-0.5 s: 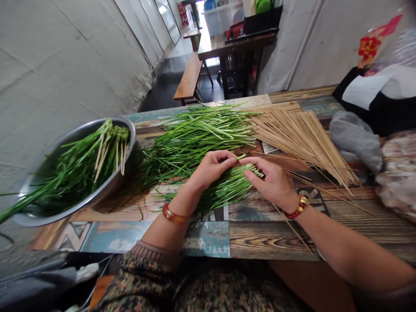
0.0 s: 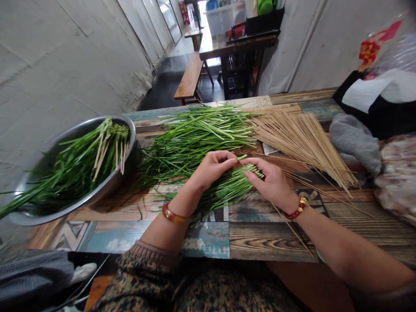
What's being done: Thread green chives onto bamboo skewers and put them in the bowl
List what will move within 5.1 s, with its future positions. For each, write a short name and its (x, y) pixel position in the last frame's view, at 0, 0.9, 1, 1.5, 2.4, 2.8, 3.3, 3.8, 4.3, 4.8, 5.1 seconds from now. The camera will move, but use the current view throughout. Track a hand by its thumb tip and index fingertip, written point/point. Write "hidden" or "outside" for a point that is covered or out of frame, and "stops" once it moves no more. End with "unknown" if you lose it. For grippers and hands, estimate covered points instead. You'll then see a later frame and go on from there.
bamboo skewer: (280, 213) (280, 213) (280, 213) (280, 215) (279, 213) (246, 169) (246, 169) (247, 167) hidden hidden hidden
bunch of green chives: (228, 186) (228, 187) (228, 187) (228, 187) (227, 188) (218, 181) (216, 181) (221, 181) (224, 181) (228, 165) (245, 162)
left hand: (241, 161)/(238, 167) (242, 163)/(239, 167) (242, 164)/(239, 168) (244, 165)/(241, 169) (246, 166)/(242, 171) (232, 157)/(226, 158) (233, 158)/(234, 161) (236, 161)/(234, 170) (237, 167)/(237, 161) (226, 180)/(227, 159) (199, 152)/(199, 114)
right hand: (246, 172)/(240, 164) (247, 173)/(242, 164) (246, 173)/(245, 160) (246, 172)/(244, 155) (245, 172)/(244, 158) (248, 170)/(244, 166) (250, 169)/(247, 173) (252, 168)/(251, 175) (252, 165)/(250, 172) (274, 148)/(266, 149) (321, 138)/(307, 150)

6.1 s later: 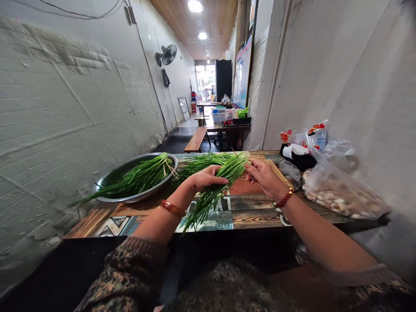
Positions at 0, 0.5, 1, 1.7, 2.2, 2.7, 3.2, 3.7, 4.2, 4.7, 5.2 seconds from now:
bamboo skewer: hidden (243, 223) (245, 204) (252, 193) stops
bunch of green chives: (218, 185) (221, 190) (221, 188) (231, 182) (229, 185) stops
left hand: (230, 183)/(232, 179) (221, 195)/(226, 190) (224, 168)/(224, 170) (234, 171)/(233, 173) (235, 169)/(235, 172) (235, 171)/(236, 173) (235, 171)/(236, 173) (235, 173)/(236, 174) (235, 173)/(235, 175) stops
right hand: (244, 164)/(242, 167) (233, 185)/(233, 190) (234, 178)/(233, 182) (241, 173)/(238, 175) (238, 176)/(235, 175) (239, 177)/(234, 175) (239, 177)/(234, 174) (239, 178)/(234, 174) (239, 177)/(235, 176) (239, 178)/(237, 170) (239, 178)/(236, 170)

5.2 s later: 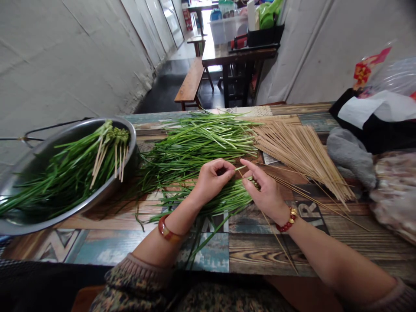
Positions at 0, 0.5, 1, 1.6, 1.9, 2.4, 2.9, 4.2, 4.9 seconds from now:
left hand: (234, 171)/(235, 174) (236, 171)/(237, 174) (240, 175)/(241, 180) (235, 172)/(238, 174) (236, 179)/(237, 182) (214, 160)/(218, 159) (217, 160)/(218, 163) (233, 170)/(233, 173) (234, 172)/(236, 175)
right hand: (245, 180)/(240, 161) (246, 180)/(241, 161) (245, 178)/(243, 171) (244, 178)/(241, 174) (243, 180)/(241, 176) (238, 183)/(238, 180) (238, 184)/(238, 179) (241, 182)/(234, 170) (243, 180)/(236, 172)

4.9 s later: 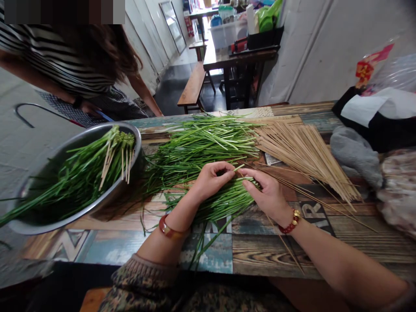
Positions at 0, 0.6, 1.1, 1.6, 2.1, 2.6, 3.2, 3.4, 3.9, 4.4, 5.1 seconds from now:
single chive stalk: (238, 168) (238, 168) (238, 169) (239, 171) (239, 172) (244, 176) hidden hidden hidden hidden hidden
single chive stalk: hidden hidden hidden hidden hidden hidden hidden hidden (229, 159) (239, 173) (239, 168)
left hand: (236, 173)/(238, 176) (235, 171)/(236, 176) (235, 170)/(236, 177) (237, 172)/(236, 180) (238, 173)/(236, 181) (241, 177)/(239, 184) (225, 166)/(227, 167) (221, 169)/(222, 164) (216, 164)/(220, 164) (233, 173)/(237, 172) (233, 169)/(237, 172)
right hand: (245, 181)/(237, 172) (245, 182)/(236, 174) (245, 181)/(236, 175) (244, 182)/(239, 178) (244, 182)/(241, 169) (244, 181)/(245, 175) (241, 187)/(240, 181) (240, 186)/(239, 181) (241, 183)/(240, 175) (243, 181)/(240, 166) (243, 182)/(239, 172)

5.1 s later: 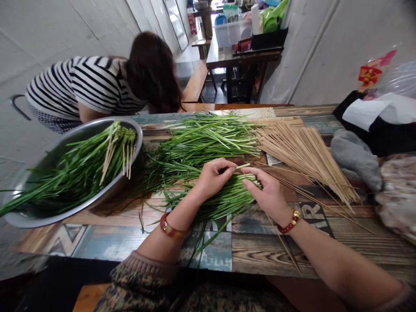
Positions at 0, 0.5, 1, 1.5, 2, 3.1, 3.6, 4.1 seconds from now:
single chive stalk: (241, 166) (242, 167) (242, 168) (243, 169) (245, 174) hidden hidden hidden
left hand: (235, 168)/(239, 171) (236, 169)/(240, 171) (236, 170)/(241, 171) (237, 171)/(240, 174) (241, 175)/(244, 179) (221, 166)/(222, 169) (220, 154)/(219, 158) (221, 153)/(222, 155)
right hand: (245, 180)/(241, 171) (246, 180)/(240, 171) (246, 181)/(243, 173) (246, 181)/(247, 165) (245, 180)/(249, 173) (241, 188)/(240, 180) stops

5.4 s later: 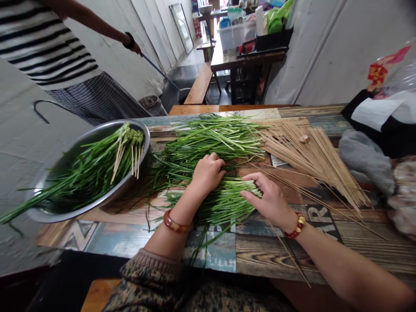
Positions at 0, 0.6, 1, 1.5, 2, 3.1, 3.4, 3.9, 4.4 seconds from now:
single chive stalk: hidden hidden hidden (234, 165) (241, 167) (246, 170) (246, 170) (246, 171) (247, 173)
left hand: (224, 172)/(224, 169) (218, 161)/(221, 159) (227, 164)/(229, 161) (227, 166)/(228, 170) (237, 168)/(238, 171) (243, 172)/(244, 176) stops
right hand: (245, 191)/(244, 182) (245, 190)/(244, 182) (245, 190)/(244, 182) (245, 189)/(244, 180) (247, 186)/(245, 176) (248, 185)/(245, 173) (248, 185)/(245, 174) (249, 185)/(248, 167) (248, 184)/(249, 173)

